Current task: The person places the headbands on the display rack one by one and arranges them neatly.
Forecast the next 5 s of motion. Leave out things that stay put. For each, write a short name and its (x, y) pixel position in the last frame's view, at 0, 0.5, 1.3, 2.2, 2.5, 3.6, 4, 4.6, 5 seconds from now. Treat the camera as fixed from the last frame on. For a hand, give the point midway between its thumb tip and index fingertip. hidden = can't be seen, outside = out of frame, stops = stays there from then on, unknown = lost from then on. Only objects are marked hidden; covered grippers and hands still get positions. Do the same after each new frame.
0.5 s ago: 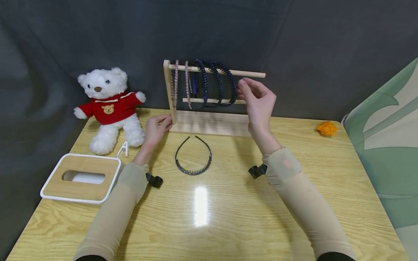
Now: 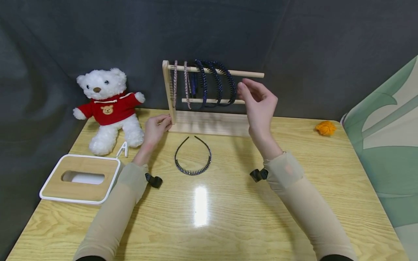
blue sparkly toothed headband: (193, 173) (193, 173) (193, 173) (193, 173) (192, 173) (191, 170) (190, 166) (194, 155) (203, 148)
right hand: (246, 81) (231, 99) (202, 152) (199, 172) (200, 175) (201, 173) (201, 169) (208, 163) (216, 157)

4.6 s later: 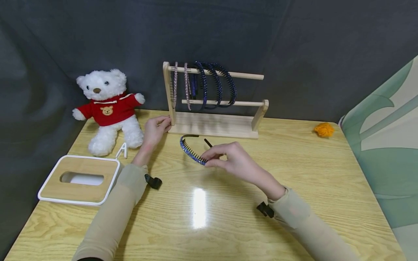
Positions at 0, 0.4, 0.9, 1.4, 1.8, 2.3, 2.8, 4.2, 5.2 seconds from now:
blue sparkly toothed headband: (194, 156) (202, 149) (219, 137) (243, 126) (259, 119) (275, 104) (279, 97) (275, 83) (242, 82)
right hand: (208, 164) (216, 158) (229, 147) (250, 128) (263, 115) (280, 98) (283, 88) (280, 73) (246, 73)

